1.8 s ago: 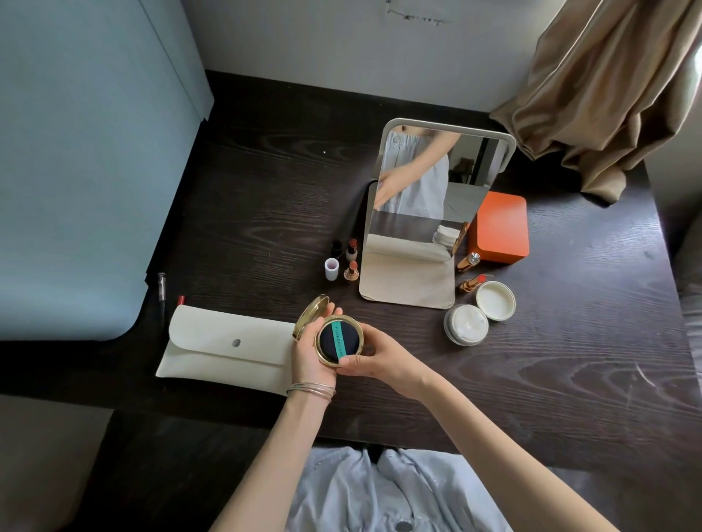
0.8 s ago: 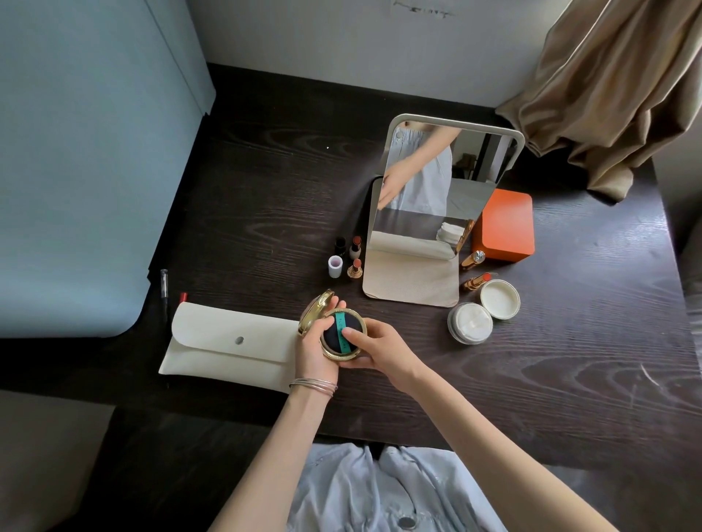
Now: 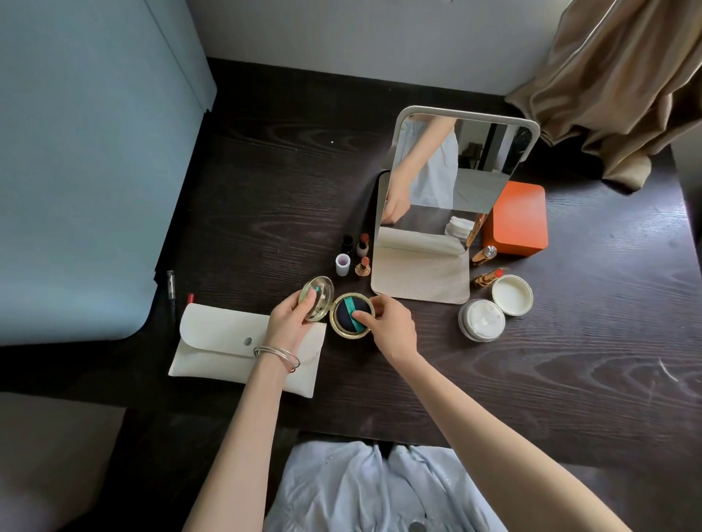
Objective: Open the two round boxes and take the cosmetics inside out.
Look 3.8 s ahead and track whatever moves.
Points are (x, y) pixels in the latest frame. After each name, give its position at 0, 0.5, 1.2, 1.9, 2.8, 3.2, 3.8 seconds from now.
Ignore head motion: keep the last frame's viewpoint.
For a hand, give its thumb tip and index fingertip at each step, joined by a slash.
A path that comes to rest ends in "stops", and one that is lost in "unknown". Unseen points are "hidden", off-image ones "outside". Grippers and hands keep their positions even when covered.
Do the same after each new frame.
white envelope pouch: (247, 349) (247, 349) (247, 349) (245, 351) (247, 370) (295, 384) (499, 410)
left hand: (315, 291)/(322, 287) (302, 283)/(304, 276) (293, 286)/(291, 276) (223, 369)/(220, 359) (235, 380)/(211, 385) (285, 409)/(266, 403) (513, 440)/(501, 434)
right hand: (354, 311)/(368, 301) (353, 308)/(371, 301) (357, 306)/(376, 299) (245, 362)/(246, 319) (245, 378)/(246, 326) (295, 395)/(288, 344) (518, 432)/(502, 381)

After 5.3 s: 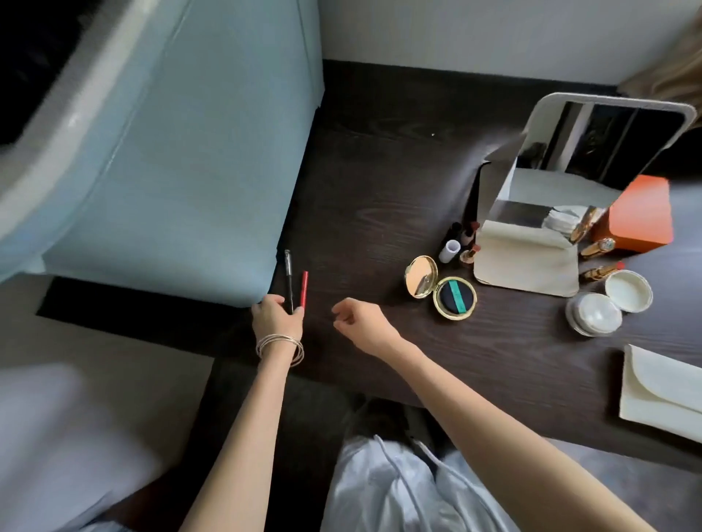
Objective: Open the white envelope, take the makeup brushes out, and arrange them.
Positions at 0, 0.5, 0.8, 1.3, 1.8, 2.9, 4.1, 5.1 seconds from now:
black eyebrow pencil: (290, 290) (308, 285) (318, 289) (465, 329) (518, 339) (575, 363) (618, 376) (659, 351)
red makeup pencil: (303, 297) (311, 294) (320, 311) (464, 358) (540, 356) hidden (554, 368) (554, 368)
clear pencil cap: (287, 260) (314, 264) (325, 265) (487, 309) (529, 314) (525, 291) (510, 268) (624, 354)
red pencil cap: (305, 279) (315, 283) (324, 283) (473, 327) (530, 344) hidden (535, 343) (535, 343)
left hand: (299, 309)/(281, 301) (308, 306)/(291, 298) (322, 305)/(314, 303) (453, 355)/(456, 349) (508, 356)/(517, 353) (531, 299)/(549, 312) (529, 278)/(540, 286) (634, 368)/(622, 362)
right hand: (337, 322)/(333, 309) (332, 309)/(333, 300) (332, 306)/(335, 298) (461, 345)/(459, 345) (531, 352)/(543, 347) (540, 317)/(536, 326) (604, 347)/(583, 348) (660, 335)/(639, 337)

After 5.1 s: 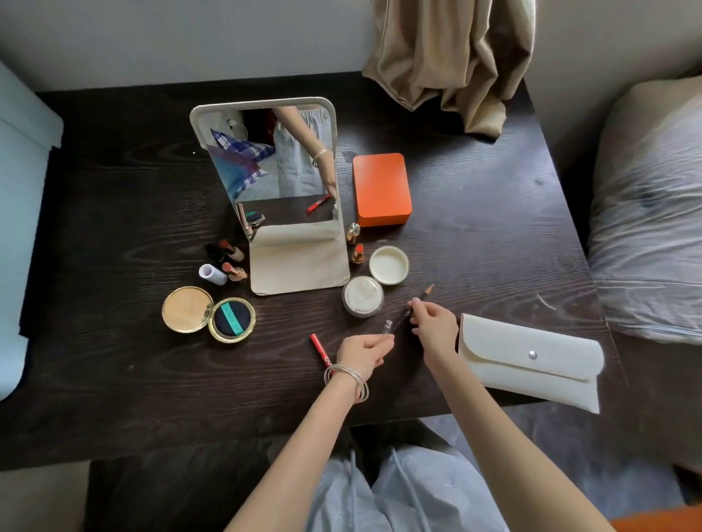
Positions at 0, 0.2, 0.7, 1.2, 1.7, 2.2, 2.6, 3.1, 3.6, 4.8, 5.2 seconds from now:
black eyebrow pencil: (403, 318) (396, 315) (397, 315) (407, 305) stops
red makeup pencil: (326, 358) (326, 358) (326, 358) (326, 358) (326, 358) (326, 358) (326, 358) (326, 358) (326, 358) (319, 351) (347, 336)
clear pencil cap: (387, 327) (379, 326) (377, 322) (392, 318) (417, 309) (419, 300) (432, 251) (421, 249) stops
red pencil cap: (316, 341) (316, 341) (316, 341) (316, 341) (316, 341) (316, 341) (316, 341) (316, 341) (316, 341) (338, 330) (371, 317)
left hand: (391, 339)/(391, 334) (383, 337)/(381, 332) (380, 334)/(380, 328) (396, 330)/(401, 333) (413, 315)/(411, 309) (412, 300)/(410, 295) (398, 320)/(402, 310) (389, 334)/(397, 326) (386, 327)/(390, 319) (331, 350)/(334, 350) (345, 332)/(350, 354)
right hand: (417, 299)/(406, 304) (411, 291)/(408, 302) (408, 288)/(415, 306) (393, 318)/(387, 320) (415, 314)/(411, 305) (418, 307)/(417, 296) (431, 254)/(432, 250) (421, 252)/(423, 253) (425, 265)/(438, 241) (321, 330)/(325, 341) (354, 314)/(366, 327)

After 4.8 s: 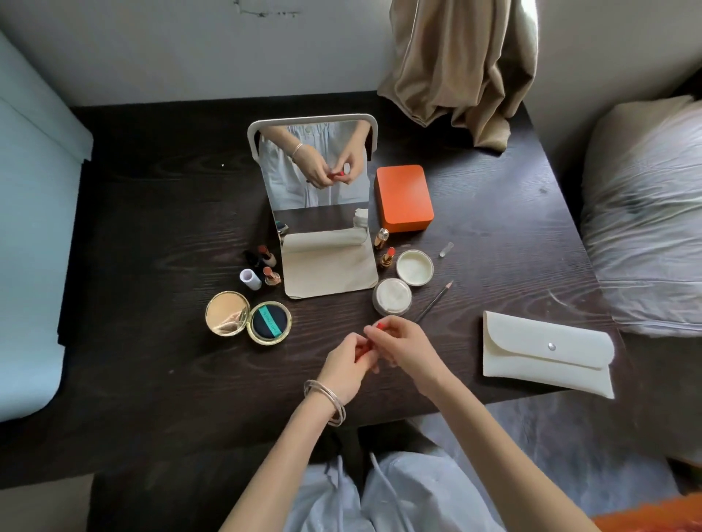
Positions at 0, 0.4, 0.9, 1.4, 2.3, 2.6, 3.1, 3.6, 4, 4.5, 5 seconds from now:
white envelope pouch: (548, 353) (548, 353) (548, 353) (548, 353) (548, 353) (548, 353) (548, 353) (548, 353) (546, 358) (497, 391) (326, 400)
red makeup pencil: (364, 347) (393, 331) (430, 331) (446, 324) (443, 317) (443, 317) (443, 318) (441, 322) stops
red pencil cap: (380, 327) (414, 312) (522, 260) (498, 274) (463, 260) (459, 258) stops
left hand: (375, 346)/(375, 346) (390, 327)/(397, 347) (435, 335)/(440, 337) (454, 320)/(445, 313) (452, 318)/(441, 303) (451, 317)/(440, 302) (449, 318)/(438, 303) (482, 326)/(478, 310) (515, 359)/(516, 322) (466, 363)/(459, 360) (291, 382)/(285, 389)
right hand: (366, 327)/(370, 336) (397, 311)/(411, 322) (517, 254)/(522, 257) (498, 273)/(494, 280) (458, 264)/(458, 261) (457, 259)/(456, 257) (456, 255)/(454, 251) (514, 330)/(512, 306) (536, 358)/(526, 314) (493, 378)/(457, 362) (320, 394)/(300, 371)

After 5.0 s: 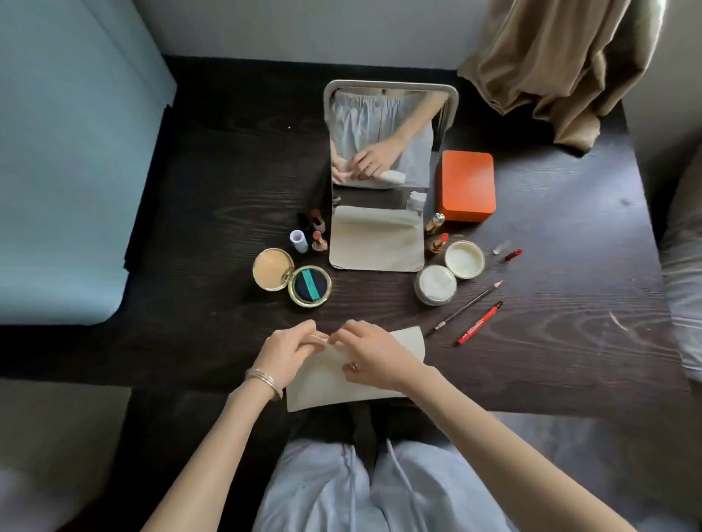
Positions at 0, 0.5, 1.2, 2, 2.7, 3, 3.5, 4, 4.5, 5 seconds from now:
gold round powder compact: (297, 280) (297, 280) (297, 280) (297, 280) (297, 280) (298, 277) (263, 258) (259, 257) (252, 257) (252, 257)
white envelope pouch: (353, 370) (327, 363) (342, 366) (340, 356) (341, 359) (344, 357) (343, 339) (341, 339) (341, 336) (340, 344)
left hand: (322, 345)/(317, 350) (299, 345)/(290, 340) (335, 361)/(328, 364) (319, 374)/(312, 395) (254, 264)/(241, 260) (266, 261)/(270, 267) (227, 246)/(230, 250) (224, 250)/(213, 247) (332, 360)/(324, 306) (322, 363)/(319, 327)
right hand: (348, 363)/(333, 337) (355, 376)/(349, 350) (346, 366)/(344, 345) (346, 320)/(351, 316) (353, 310)/(351, 305) (350, 303)/(350, 300) (354, 284)/(350, 284) (345, 302)/(347, 280) (350, 327)/(349, 310) (352, 343)/(348, 341)

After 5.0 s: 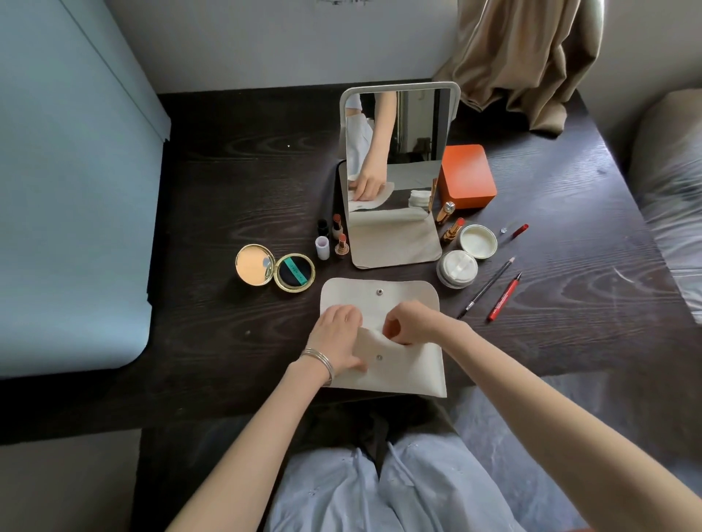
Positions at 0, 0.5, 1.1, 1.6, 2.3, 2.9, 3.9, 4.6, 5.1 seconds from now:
white envelope pouch: (382, 339) (377, 354) (384, 358) (381, 374) (379, 372) (376, 331) (388, 328) stops
bunch of pink makeup brushes: hidden hidden hidden hidden (400, 393) (437, 382) (361, 326) (357, 331) (363, 331)
left hand: (368, 361)/(358, 326) (345, 358)/(309, 341) (326, 350)/(309, 354) (343, 328)/(352, 342) (352, 325)/(341, 334) (385, 284)/(383, 265) (338, 343)/(333, 313) (343, 351)/(335, 321) (343, 342)/(351, 320)
right hand: (392, 336)/(387, 336) (375, 360)/(372, 361) (388, 361)/(377, 358) (355, 350)/(351, 355) (379, 363)/(375, 357) (416, 371)/(421, 373) (341, 323)/(348, 315) (353, 324)/(358, 319) (361, 319)/(367, 316)

